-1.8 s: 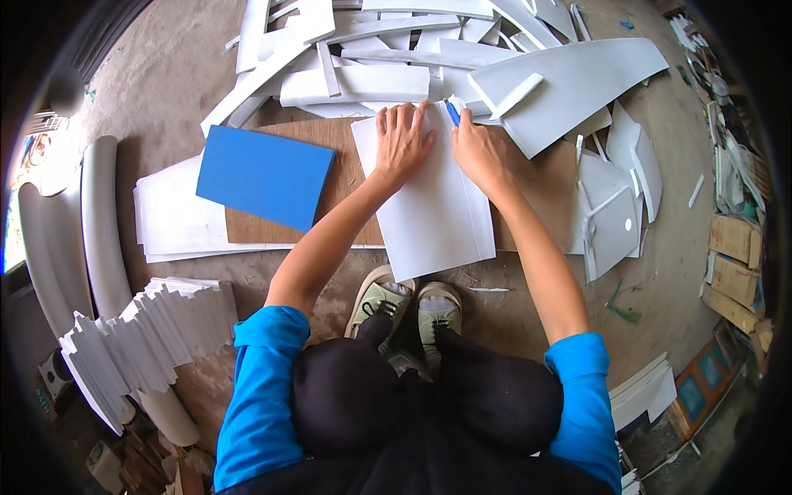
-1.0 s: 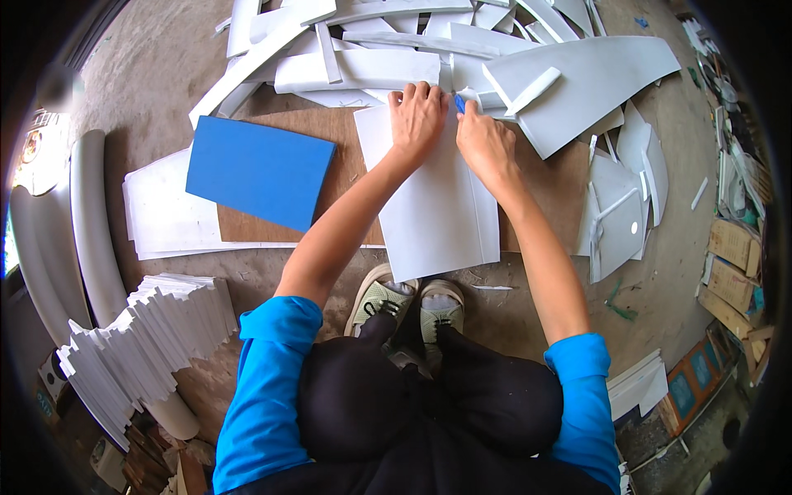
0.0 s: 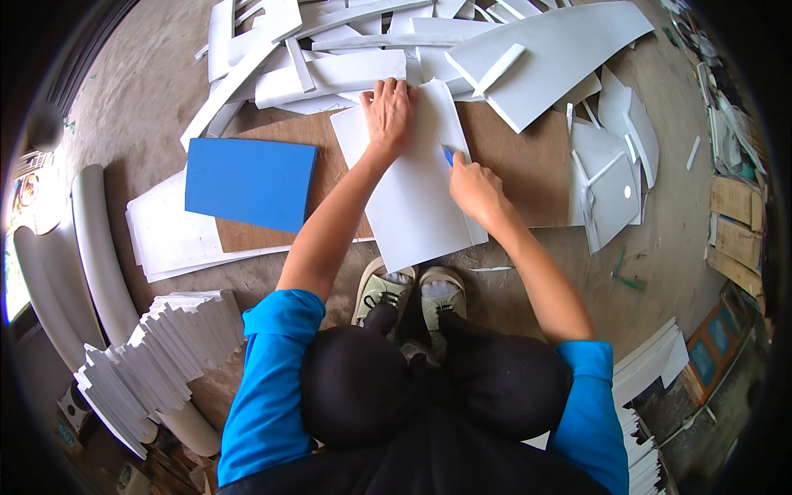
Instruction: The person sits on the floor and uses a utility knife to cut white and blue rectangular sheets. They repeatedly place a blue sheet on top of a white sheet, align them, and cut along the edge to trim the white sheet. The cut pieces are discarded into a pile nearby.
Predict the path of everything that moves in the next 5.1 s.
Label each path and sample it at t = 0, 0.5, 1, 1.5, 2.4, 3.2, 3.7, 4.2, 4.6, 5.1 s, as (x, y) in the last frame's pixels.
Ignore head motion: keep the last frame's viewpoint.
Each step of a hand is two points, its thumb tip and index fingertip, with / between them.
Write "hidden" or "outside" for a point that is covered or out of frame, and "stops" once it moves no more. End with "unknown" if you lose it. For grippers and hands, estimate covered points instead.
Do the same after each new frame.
blue utility knife: (449, 156) (440, 140) (443, 158) (459, 203) (471, 236) (440, 89) (541, 121) (561, 121) (497, 189) (452, 190)
white rectangular foam sheet: (408, 179) (398, 158) (393, 158) (396, 158) (397, 160) (358, 193) (365, 190) (364, 193) (356, 200) (367, 196)
left hand: (414, 92)/(405, 90) (409, 71)/(384, 69) (423, 81)/(390, 70) (421, 80)/(390, 68) (409, 72)/(384, 72) (328, 126)/(296, 117) (404, 121)/(388, 94) (400, 124)/(377, 87) (388, 134)/(364, 108) (383, 128)/(382, 99)
right hand: (461, 174)/(464, 170) (454, 154)/(456, 152) (454, 173)/(457, 168) (469, 221)/(469, 215) (473, 246)/(482, 242) (407, 110)/(412, 68) (558, 115)/(568, 76) (557, 135)/(551, 131) (482, 213)/(499, 194) (461, 227)/(476, 224)

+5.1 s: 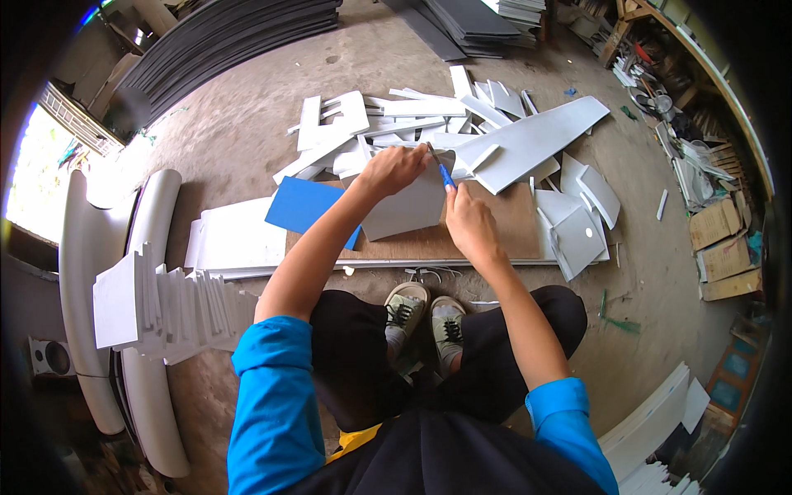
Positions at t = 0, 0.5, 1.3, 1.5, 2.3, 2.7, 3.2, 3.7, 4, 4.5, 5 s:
blue utility knife: (445, 177) (449, 180) (441, 178) (441, 168) (441, 181) (436, 178) (430, 171) (431, 177) (433, 185) (428, 206) (431, 231)
left hand: (417, 164)/(418, 152) (420, 162)/(416, 153) (425, 161)/(414, 154) (423, 168)/(420, 156) (424, 164)/(418, 152) (437, 164)/(428, 149) (433, 166)/(423, 158) (438, 166)/(428, 158) (441, 171)/(429, 160) (430, 173)/(420, 163) (434, 170)/(423, 162)
right hand: (450, 189)/(460, 201) (444, 193)/(456, 203) (438, 194)/(451, 201) (438, 183)/(450, 191) (439, 194)/(452, 202) (441, 193)/(446, 198) (440, 186)/(445, 190) (435, 191)/(440, 196) (434, 196)/(442, 199) (425, 215)/(433, 218) (430, 243)/(439, 242)

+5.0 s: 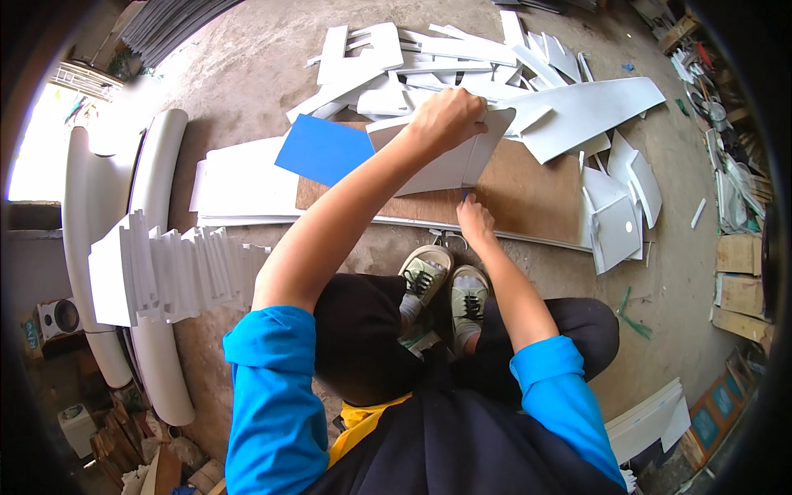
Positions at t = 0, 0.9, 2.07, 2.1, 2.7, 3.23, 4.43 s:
blue utility knife: (467, 196) (502, 208) (502, 208) (502, 208) (502, 208) (508, 194) (615, 225)
white rectangular foam sheet: (439, 153) (390, 111) (102, 274) stops
long white foam sheet: (587, 113) (587, 113) (587, 113) (587, 113) (587, 113) (587, 113) (576, 138)
left hand: (483, 130)/(470, 117) (275, 69)/(304, 78) (102, 298)/(90, 298) (108, 290)/(93, 288) (463, 190)/(461, 180) (469, 162)/(469, 159) (475, 191)/(479, 186)
right hand: (461, 204)/(470, 204) (525, 93)/(519, 107) (151, 221)/(152, 205) (163, 216)/(165, 204) (521, 219)/(530, 207) (500, 212)/(512, 189) (632, 209)/(618, 211)

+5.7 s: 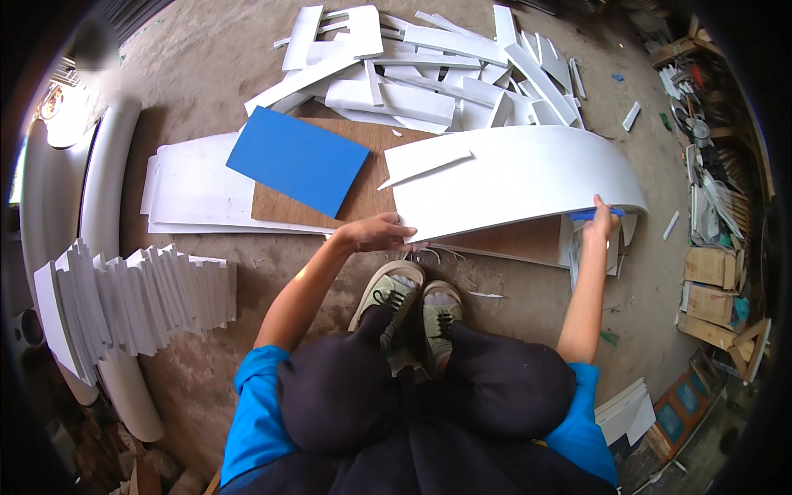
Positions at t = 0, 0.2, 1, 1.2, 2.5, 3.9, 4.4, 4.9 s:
blue utility knife: (594, 214) (610, 241) (564, 238) (555, 227) (499, 168) (552, 195) stops
long white foam sheet: (520, 176) (537, 197) (518, 200) (520, 179) (514, 167) stops
short white foam strip: (427, 170) (427, 170) (413, 184) (376, 107) hidden hidden hidden hidden
blue rectangular sheet: (297, 160) (297, 160) (297, 160) (297, 160) (317, 111) (450, 177) (444, 176) (442, 174)
left hand: (417, 228)/(420, 235) (426, 239)/(432, 245) (392, 185)/(386, 160) (384, 145)/(371, 121) (299, 157)/(290, 154) (378, 190)/(373, 169) stops
right hand: (595, 196)/(605, 199) (611, 222)/(621, 225) (561, 224)/(571, 226) (556, 213)/(566, 215) (483, 187)/(497, 169) (492, 183)/(518, 165) (487, 182)/(515, 163) unknown

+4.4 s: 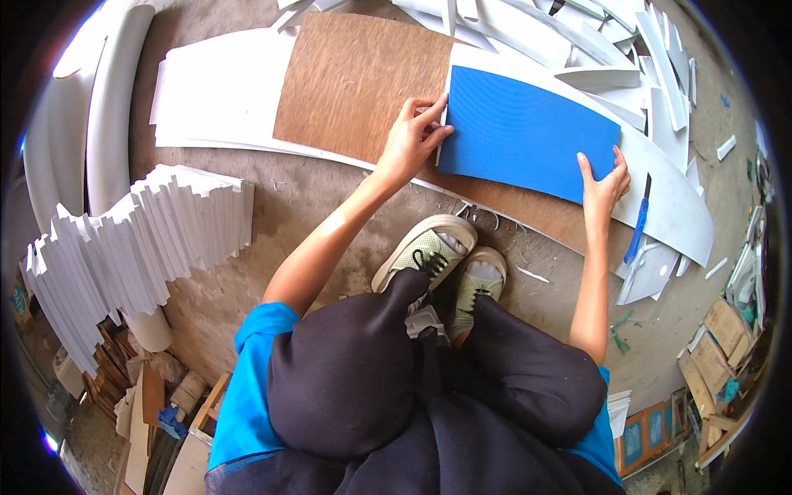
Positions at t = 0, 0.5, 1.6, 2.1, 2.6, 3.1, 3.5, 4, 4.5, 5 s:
left hand: (449, 132)/(448, 97) (451, 129)/(446, 94) (470, 171)/(479, 103) (470, 172)/(479, 106) (472, 172)/(465, 100) (468, 180)/(436, 104) (444, 172)/(434, 102) (437, 169)/(452, 128) (443, 166)/(443, 126) (425, 163)/(424, 150)

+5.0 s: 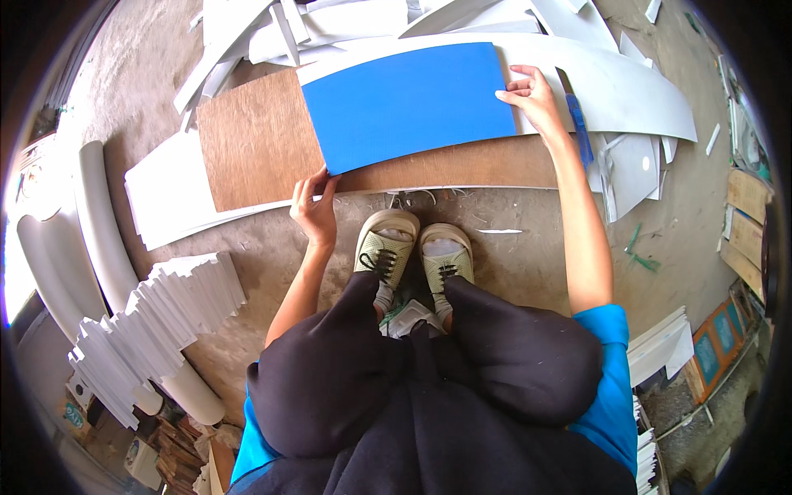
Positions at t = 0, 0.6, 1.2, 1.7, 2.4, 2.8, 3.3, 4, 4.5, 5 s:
blue utility knife: (577, 118) (577, 118) (577, 118) (554, 141) (556, 332) (549, 301) (574, 128) (476, 82) (477, 98) (491, 179)
long white foam sheet: (520, 84) (528, 85) (519, 103) (540, 110) stops
blue rectangular sheet: (411, 104) (408, 102) (388, 129) (383, 130) (383, 130) (383, 130) (383, 130) (379, 144) (375, 136) (377, 135)
left hand: (334, 178)/(325, 167) (467, 48)/(452, 27) (452, 69)/(439, 59) (447, 63)/(435, 42) (570, 360)/(516, 271) (538, 282)/(501, 222) (442, 90)/(408, 71) (466, 113)/(459, 79) stops
right hand: (497, 95)/(513, 69) (487, 96)/(505, 78) (469, 127)/(488, 110) (547, 153)/(565, 137) (552, 327)/(551, 280) (547, 313)/(533, 239) (556, 130)/(553, 134) (474, 103)/(488, 86) (479, 120)/(484, 108) (490, 202)/(498, 173)

